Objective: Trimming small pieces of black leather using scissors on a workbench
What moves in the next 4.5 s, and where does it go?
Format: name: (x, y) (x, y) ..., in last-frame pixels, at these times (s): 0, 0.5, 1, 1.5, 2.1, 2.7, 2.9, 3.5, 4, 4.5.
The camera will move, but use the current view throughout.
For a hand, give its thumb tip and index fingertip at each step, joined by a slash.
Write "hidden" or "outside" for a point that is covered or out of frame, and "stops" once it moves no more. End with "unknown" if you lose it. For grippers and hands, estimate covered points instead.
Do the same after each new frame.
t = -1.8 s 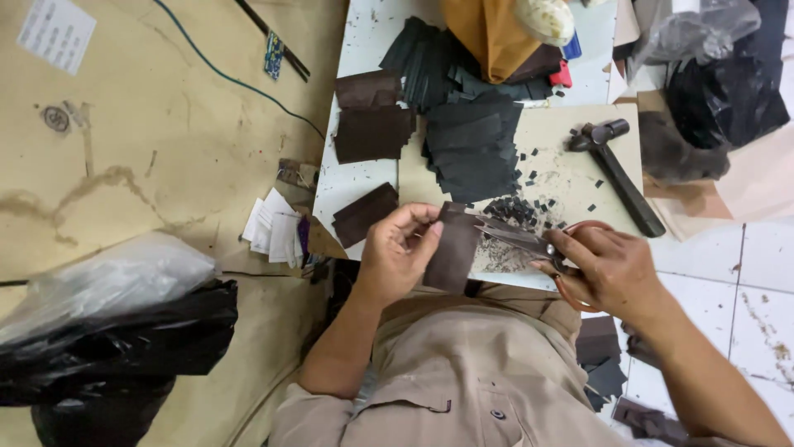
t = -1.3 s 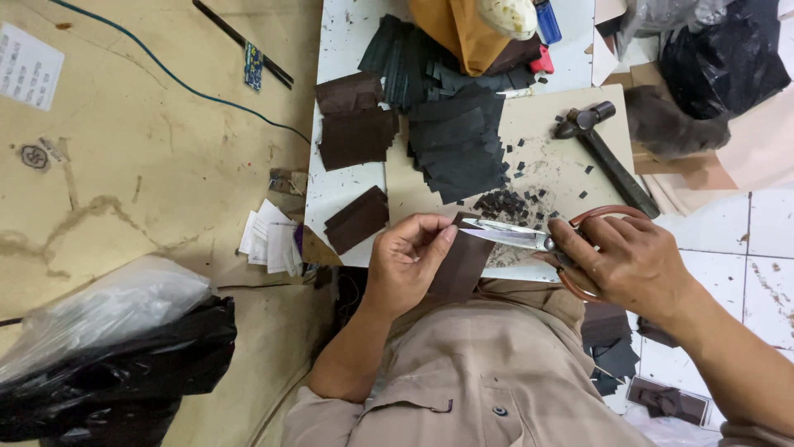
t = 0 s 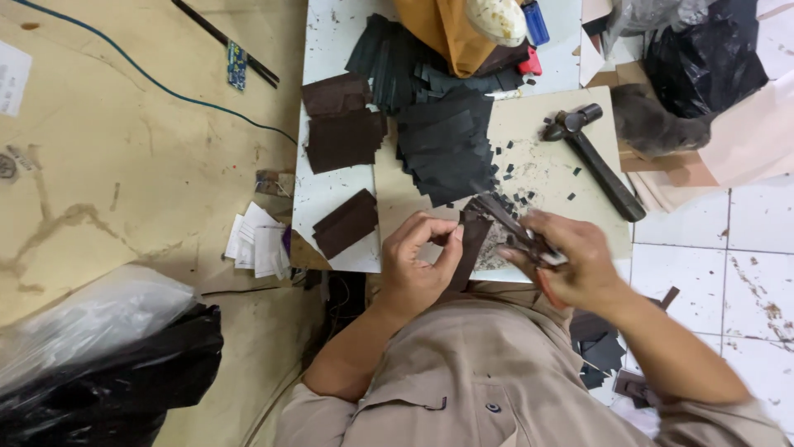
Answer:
large scissors with red-brown handles: (526, 241) (505, 234) (515, 273) (524, 283) (526, 284) (546, 223) (554, 220) (553, 215) (538, 229) (533, 253)
dark brown leather piece: (468, 248) (476, 263) (478, 273) (481, 271) (485, 266) (291, 128) (333, 94) stops
dark brown leather piece: (345, 223) (345, 223) (345, 223) (345, 223) (345, 223) (345, 223) (345, 223) (345, 223) (346, 216) (430, 268)
left hand: (457, 228)/(458, 225) (475, 241)/(476, 223) (469, 242)/(474, 204) (473, 243)/(483, 218) (483, 242)/(492, 219) (299, 116)/(294, 113) (308, 63)/(308, 61) (352, 208)/(341, 197) (353, 211)/(346, 208) (425, 244)/(424, 239)
right hand: (508, 261)/(515, 234) (474, 225)/(482, 217) (492, 284)/(497, 283) (500, 293)/(506, 282) (505, 289)/(506, 282) (530, 227)/(522, 240) (538, 223)/(533, 234) (540, 221)/(531, 224) (517, 233)/(516, 238) (536, 264)/(533, 230)

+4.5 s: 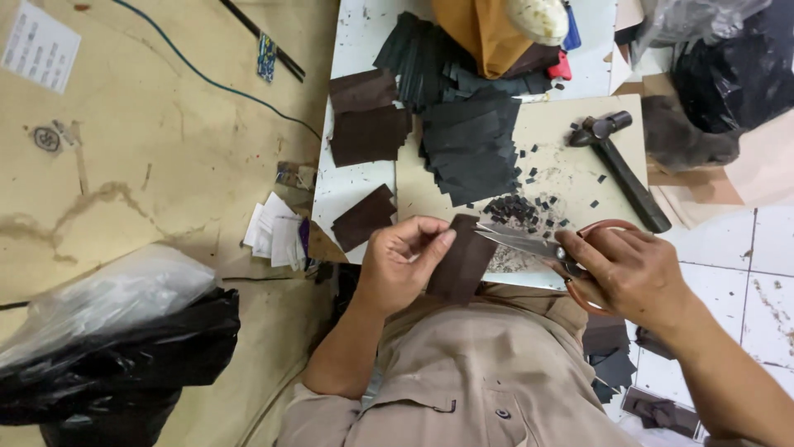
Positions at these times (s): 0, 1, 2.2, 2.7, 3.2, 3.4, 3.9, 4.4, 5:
large scissors with red-brown handles: (558, 255) (569, 256) (547, 241) (559, 245) (545, 286) (546, 290) (546, 288) (545, 278) (580, 227)
dark brown leather piece: (462, 260) (500, 264) (516, 227) (508, 250) (513, 272) (515, 272) (516, 268) (511, 261) (319, 81)
left hand: (451, 239)/(450, 234) (482, 239)/(485, 233) (505, 235)/(511, 191) (508, 239)/(516, 218) (508, 243)/(521, 211) (509, 244)/(523, 214) (512, 242)/(526, 216) (509, 237)/(520, 207) (323, 70)/(319, 62)
right hand: (560, 267)/(560, 232) (581, 268)/(574, 236) (509, 230)/(521, 223) (520, 226)/(530, 223) (529, 290)/(530, 290) (523, 289)/(528, 286) (522, 288)/(526, 285) (529, 280)/(529, 286) (561, 227)/(560, 250)

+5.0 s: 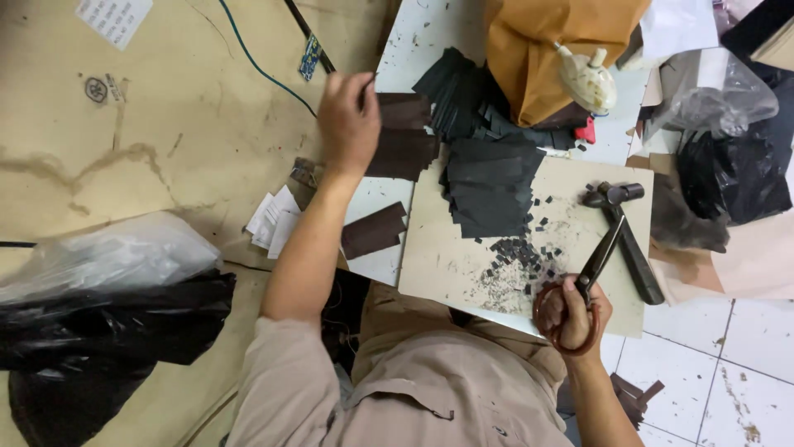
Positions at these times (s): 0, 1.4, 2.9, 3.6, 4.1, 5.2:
large scissors with red-brown handles: (583, 283) (567, 304) (576, 309) (563, 296) (550, 324) (548, 339)
dark brown leather piece: (370, 94) (408, 111) stops
dark brown leather piece: (373, 231) (485, 270) (516, 286) (530, 294) (522, 316) (528, 311)
left hand: (372, 85)/(370, 77) (480, 264)/(483, 250) (515, 267)/(518, 264) (521, 282)/(525, 237) (521, 284)/(533, 238) (529, 284)/(546, 263)
right hand: (565, 279)/(560, 301) (561, 312)/(572, 291) (583, 327)/(583, 306) (536, 273)/(544, 267) (534, 318)/(531, 320) (525, 335)/(526, 329)

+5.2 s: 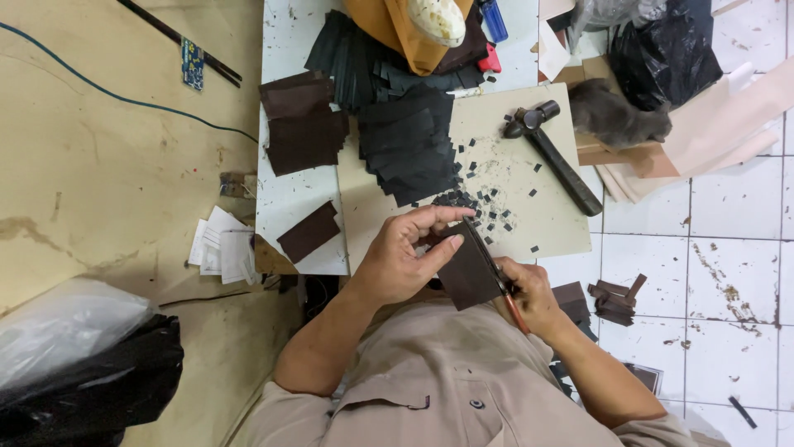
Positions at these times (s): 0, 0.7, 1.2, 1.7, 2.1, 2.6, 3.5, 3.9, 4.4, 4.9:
large scissors with red-brown handles: (505, 283) (523, 219) (524, 216) (526, 216) (512, 232) (498, 247) (508, 237) (510, 236) (499, 248) (480, 247)
dark brown leather piece: (466, 267) (270, 92) (288, 90) stops
dark brown leather piece: (308, 232) (308, 232) (308, 232) (308, 232) (310, 235) (379, 274) (420, 266) (421, 259) (405, 252) (437, 253)
left hand: (459, 241)/(471, 215) (262, 76)/(259, 69) (307, 155)/(294, 142) (319, 219)/(313, 215) (321, 220)/(314, 215) (384, 237)/(386, 229) (417, 234)/(417, 231) (420, 231)/(420, 229) (408, 223)/(410, 220) (445, 248)/(448, 249)
right hand: (483, 286)/(483, 280) (511, 217)/(506, 229) (509, 220)/(503, 226) (511, 219)/(503, 222) (488, 239)/(491, 240) (510, 262)/(500, 231) (523, 237)/(514, 216) (529, 246)/(516, 217) (503, 268)/(490, 251) (450, 239)/(455, 229)

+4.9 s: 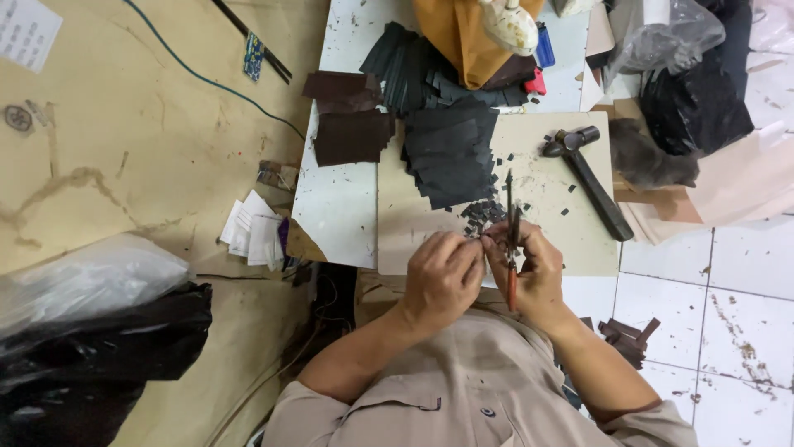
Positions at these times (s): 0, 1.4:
large scissors with red-brown handles: (514, 251) (519, 294)
dark brown leather piece: (481, 245) (486, 265)
left hand: (478, 250)/(480, 251) (484, 242)/(493, 221)
right hand: (485, 241)/(492, 231) (500, 293)/(504, 292)

